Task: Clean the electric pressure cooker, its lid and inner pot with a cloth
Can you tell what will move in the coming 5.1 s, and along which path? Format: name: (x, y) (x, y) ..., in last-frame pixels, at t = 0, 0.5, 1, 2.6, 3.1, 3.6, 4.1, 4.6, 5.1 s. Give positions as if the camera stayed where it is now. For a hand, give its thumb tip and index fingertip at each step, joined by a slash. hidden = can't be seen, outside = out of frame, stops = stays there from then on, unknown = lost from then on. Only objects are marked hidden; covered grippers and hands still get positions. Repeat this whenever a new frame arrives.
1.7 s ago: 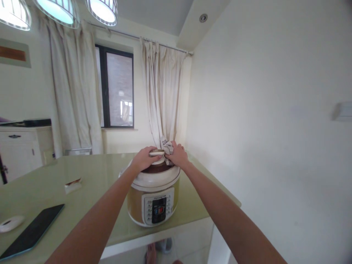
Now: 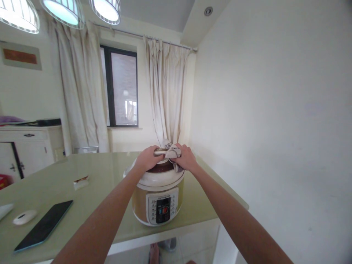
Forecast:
grey patterned cloth: (173, 154) (170, 154) (172, 151) (191, 186) (175, 170) (158, 177) (169, 206) (177, 211) (164, 218)
left hand: (163, 154)/(160, 150) (162, 154)/(160, 149) (162, 154)/(160, 151) (164, 152)/(161, 150) (160, 150)/(161, 150) (154, 140)/(158, 142) (162, 236)/(165, 219) (180, 209)/(192, 199) (166, 224)/(172, 210)
right hand: (170, 157)/(172, 148) (168, 159)/(171, 148) (172, 154)/(172, 147) (186, 186)/(189, 181) (171, 178)/(175, 163) (143, 202)/(150, 188) (156, 232)/(150, 221) (196, 235)/(178, 189) (154, 154)/(155, 144)

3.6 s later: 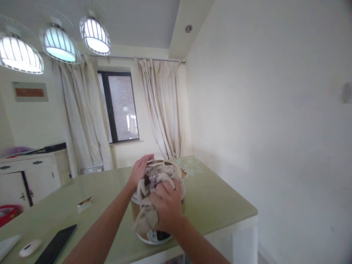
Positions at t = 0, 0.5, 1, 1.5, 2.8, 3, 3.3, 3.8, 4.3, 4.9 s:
grey patterned cloth: (156, 192) (171, 222) (177, 227) (165, 236) (138, 180) (136, 175) (129, 185) (140, 241) (152, 209) (136, 174)
left hand: (148, 154)/(154, 156) (166, 258)/(165, 238) (181, 224)/(191, 212) (167, 244)/(172, 226) unknown
right hand: (142, 221)/(149, 205) (160, 254)/(151, 242) (194, 253)/(175, 203) (151, 169)/(152, 158) (145, 161)/(151, 163) (145, 163)/(151, 163) (146, 163)/(151, 162) (148, 163)/(152, 162) stops

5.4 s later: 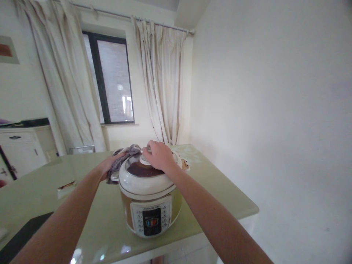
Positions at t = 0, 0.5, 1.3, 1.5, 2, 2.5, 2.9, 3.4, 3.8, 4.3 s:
grey patterned cloth: (122, 161) (114, 207) (133, 162) (131, 155) (124, 158) (119, 164) (115, 169) (116, 207) (114, 197) (146, 164)
left hand: (129, 153)/(130, 159) (118, 196)/(121, 198) (131, 163)/(127, 160) (136, 152)/(131, 153) (133, 151)/(129, 155) unknown
right hand: (143, 148)/(147, 149) (143, 148)/(147, 148) (149, 143)/(146, 149) (148, 143)/(147, 149) (146, 147)/(145, 148) (145, 146)/(146, 148) (145, 147)/(146, 148) (145, 147)/(147, 148) (145, 147)/(146, 147) (152, 142)/(148, 145)

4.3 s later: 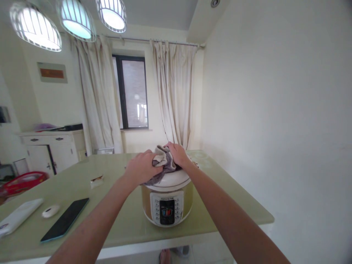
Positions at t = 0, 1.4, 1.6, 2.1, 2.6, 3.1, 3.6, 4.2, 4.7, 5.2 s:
grey patterned cloth: (162, 163) (140, 167) (156, 164) (147, 156) (153, 159) (149, 156) (143, 156) (152, 151) (185, 157) hidden
left hand: (160, 165)/(156, 163) (141, 169)/(137, 164) (156, 169)/(154, 162) (155, 152)/(150, 152) (153, 164)/(152, 159) (152, 156)/(148, 155) (149, 153)/(143, 155) (156, 148)/(155, 143) (170, 144)/(171, 145) (172, 151)/(170, 151)
right hand: (167, 145)/(163, 148) (156, 148)/(161, 150) (161, 141)/(162, 151) (159, 144)/(162, 152) (158, 146)/(161, 151) (159, 144)/(162, 152) (156, 148)/(161, 151) (158, 145)/(156, 134) (184, 157)/(185, 142) unknown

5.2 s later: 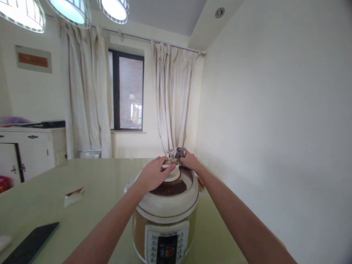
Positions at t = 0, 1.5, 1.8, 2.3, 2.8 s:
grey patterned cloth: hidden (178, 155) (183, 164) stops
left hand: (174, 164)/(170, 163) (167, 160)/(168, 163) stops

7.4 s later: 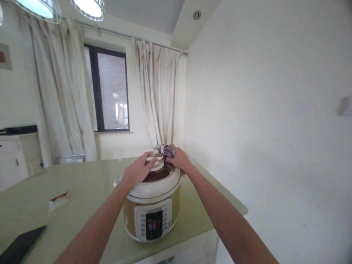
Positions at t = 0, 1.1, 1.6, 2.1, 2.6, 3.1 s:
grey patterned cloth: (167, 152) (172, 188) (162, 152) (150, 156) (154, 152) (144, 153)
left hand: (155, 158)/(152, 155) (155, 156)/(152, 155) (158, 158)/(152, 155) (154, 156)/(136, 141) (153, 156)/(143, 140) (155, 150)/(155, 146)
right hand: (167, 159)/(169, 147) (171, 197)/(177, 178) (163, 155)/(164, 146) (136, 155)/(134, 151) (152, 143)/(148, 140) (150, 150)/(152, 144)

